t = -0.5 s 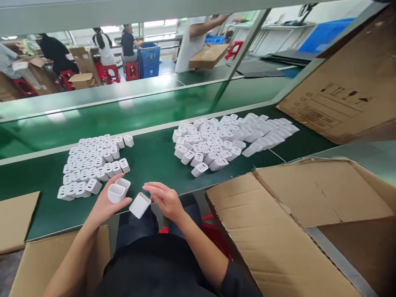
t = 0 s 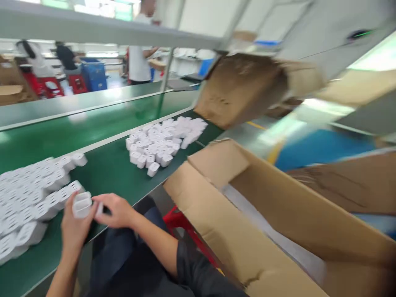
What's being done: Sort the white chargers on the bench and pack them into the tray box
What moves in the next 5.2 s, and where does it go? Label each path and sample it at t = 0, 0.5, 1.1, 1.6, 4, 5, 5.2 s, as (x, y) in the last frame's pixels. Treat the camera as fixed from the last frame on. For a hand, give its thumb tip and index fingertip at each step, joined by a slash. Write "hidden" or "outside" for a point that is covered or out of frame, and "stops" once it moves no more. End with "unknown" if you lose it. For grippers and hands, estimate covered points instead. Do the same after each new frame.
white charger shell: (99, 210) (94, 180) stops
pair of white charger shells: (82, 205) (76, 211) (68, 221) (64, 230) hidden hidden hidden
right hand: (96, 216)/(92, 200) (95, 182)/(98, 179) (94, 188)/(87, 180) (81, 212)/(82, 201) (263, 204)/(260, 189) (266, 270)/(270, 271) (266, 275)/(269, 274)

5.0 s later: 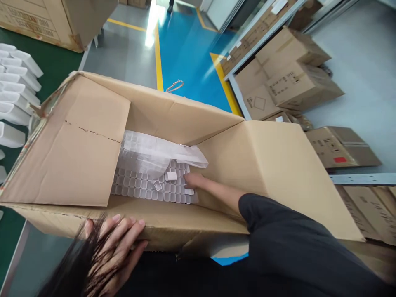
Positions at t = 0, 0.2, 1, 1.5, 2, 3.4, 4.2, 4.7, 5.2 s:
small bunch of white charger shells: hidden hidden (164, 187) (156, 171) outside outside outside hidden hidden
white charger shell: hidden hidden hidden (168, 172) outside outside outside outside outside
left hand: (137, 237)/(140, 222) (137, 236)/(140, 221) (140, 237)/(138, 221) (138, 242)/(133, 220) outside outside unknown
right hand: (179, 181)/(181, 178) (180, 184)/(181, 180) (173, 195)/(160, 184) (163, 194)/(155, 180) outside outside unknown

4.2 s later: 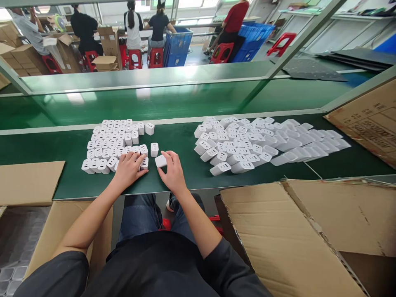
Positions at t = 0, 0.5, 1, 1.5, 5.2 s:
white charger shell: (161, 161) (152, 160) (152, 160) (152, 160) hidden
left hand: (145, 168)/(144, 157) (161, 173)/(159, 162) unknown
right hand: (160, 167)/(160, 152) (165, 166)/(163, 147) (191, 133)/(184, 119) (159, 135)/(157, 130) unknown

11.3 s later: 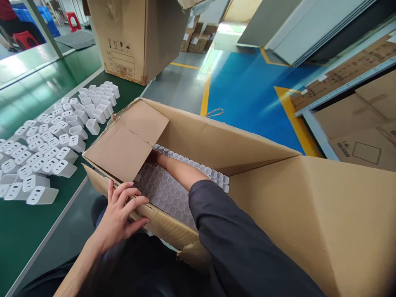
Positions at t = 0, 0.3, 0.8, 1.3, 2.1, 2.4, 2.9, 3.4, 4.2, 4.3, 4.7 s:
row of four white charger shells: hidden (178, 168) (183, 164) (173, 162) (34, 251) outside outside outside outside outside outside
left hand: (145, 212)/(146, 201) (143, 214)/(145, 201) (140, 216)/(141, 208) (136, 221)/(136, 212) outside/(52, 220) outside outside (5, 251)/outside outside outside outside
right hand: (140, 173)/(137, 169) (186, 172)/(161, 159) (189, 173)/(157, 154) (179, 168)/(152, 157) (74, 225)/outside outside (1, 279)/outside outside/(6, 221) (3, 249)/outside (0, 249)/outside outside

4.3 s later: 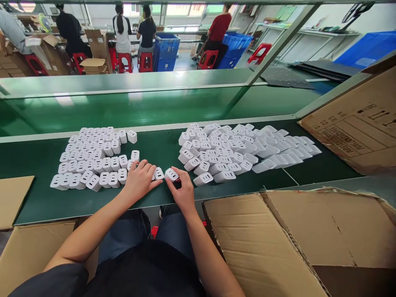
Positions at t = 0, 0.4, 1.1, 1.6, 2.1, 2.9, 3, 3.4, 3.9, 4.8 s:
row of four white charger shells: (162, 174) (161, 176) (159, 179) (159, 180) (153, 176) (151, 170) (151, 174) (154, 180) (150, 191) (149, 192)
left hand: (160, 179)/(155, 169) (159, 184)/(155, 169) (158, 183)/(149, 179) (154, 189)/(154, 171) (151, 192)/(146, 173) (136, 176)/(136, 163) (135, 176)/(135, 162) (137, 189)/(142, 180) (138, 196)/(139, 187) (142, 204)/(138, 183)
right hand: (169, 178)/(170, 168) (162, 184)/(171, 165) (159, 183)/(164, 169) (153, 187)/(164, 166) (154, 189)/(150, 156) (148, 177)/(145, 161) (152, 183)/(142, 168) (154, 195)/(144, 166) (150, 193)/(139, 185) (158, 201)/(154, 176)

